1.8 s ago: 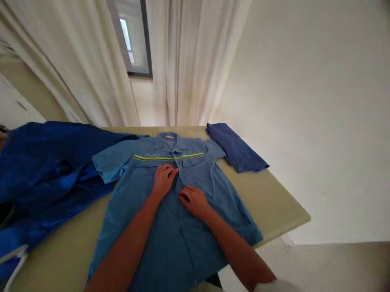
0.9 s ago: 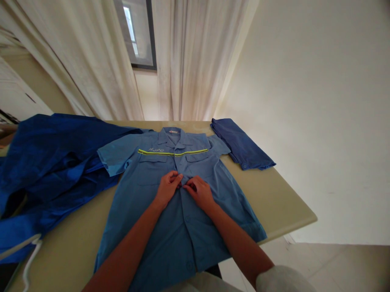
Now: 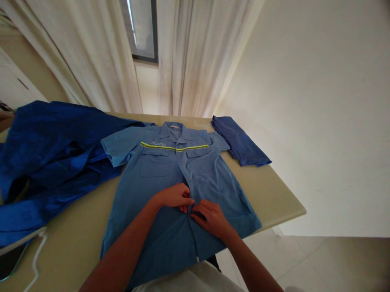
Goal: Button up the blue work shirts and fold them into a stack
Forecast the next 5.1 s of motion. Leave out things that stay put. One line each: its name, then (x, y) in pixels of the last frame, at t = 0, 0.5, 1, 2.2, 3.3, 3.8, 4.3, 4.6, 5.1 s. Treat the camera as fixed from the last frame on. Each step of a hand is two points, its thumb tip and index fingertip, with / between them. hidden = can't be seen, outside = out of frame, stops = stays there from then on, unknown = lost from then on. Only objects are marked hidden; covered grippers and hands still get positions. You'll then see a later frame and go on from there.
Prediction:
light blue short-sleeved work shirt with yellow stripe: (180, 182) (180, 182) (180, 184) (179, 190) (183, 187) (183, 187) (182, 189) (180, 191) (182, 185)
left hand: (196, 203)/(187, 207) (203, 198)/(194, 201) (200, 203)/(203, 195) (209, 258)/(219, 230) (216, 260)/(220, 240) (113, 278)/(127, 257) (129, 287)/(136, 267) (169, 189)/(175, 182) (180, 167)/(181, 163)
right hand: (192, 215)/(192, 212) (196, 209)/(194, 210) (207, 198)/(205, 198) (247, 205)/(243, 202) (223, 227)/(223, 232) (186, 262)/(182, 233) (181, 223)/(178, 211) (178, 172)/(182, 166) (189, 162)/(187, 161)

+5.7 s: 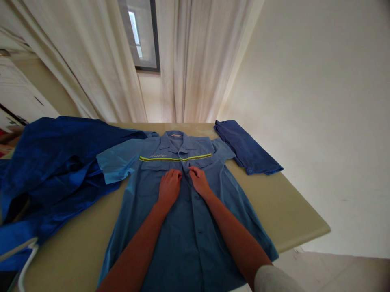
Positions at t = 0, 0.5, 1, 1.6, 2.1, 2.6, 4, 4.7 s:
left hand: (180, 177)/(182, 176) (180, 175)/(181, 174) (181, 175)/(182, 174) (182, 177)/(185, 177) (180, 176)/(183, 174) (180, 176)/(181, 171) (183, 169)/(184, 162) (186, 197)/(188, 198)
right hand: (190, 171)/(185, 170) (189, 175)/(187, 174) (186, 175)/(188, 176) (186, 175)/(185, 175) (184, 176)/(183, 177) (184, 176)/(183, 176) (181, 196)/(187, 193) (191, 196)/(192, 194)

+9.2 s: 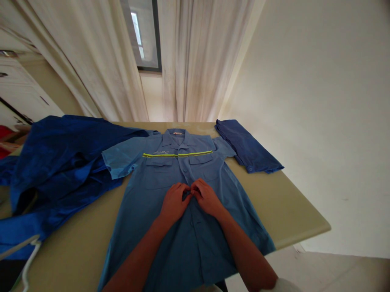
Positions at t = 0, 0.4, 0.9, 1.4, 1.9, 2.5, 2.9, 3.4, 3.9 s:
light blue short-sleeved work shirt with yellow stripe: (186, 193) (186, 193) (186, 193) (185, 195) (184, 197) (185, 204) stops
left hand: (189, 194)/(190, 193) (188, 194)/(189, 194) (187, 194)/(188, 194) (191, 189)/(192, 187) (186, 190)/(187, 193) (195, 220)/(198, 221) stops
right hand: (194, 192)/(192, 192) (194, 192)/(192, 193) (192, 191)/(191, 192) (195, 179)/(196, 182) (198, 224)/(198, 221) (200, 217)/(200, 219) (201, 219)/(199, 219) (201, 218)/(201, 218) (202, 219)/(200, 221)

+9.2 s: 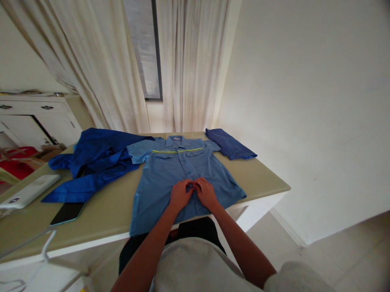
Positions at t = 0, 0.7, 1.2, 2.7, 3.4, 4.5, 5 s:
left hand: (192, 188)/(194, 184) (191, 188)/(193, 184) (192, 187)/(193, 184) (191, 203)/(195, 197) (194, 200)/(198, 197) (203, 171)/(203, 167) (183, 150)/(181, 149)
right hand: (196, 185)/(193, 187) (195, 184)/(192, 187) (195, 184)/(193, 185) (237, 192)/(237, 183) (244, 201)/(236, 190) (213, 145)/(215, 147) (217, 141)/(218, 142)

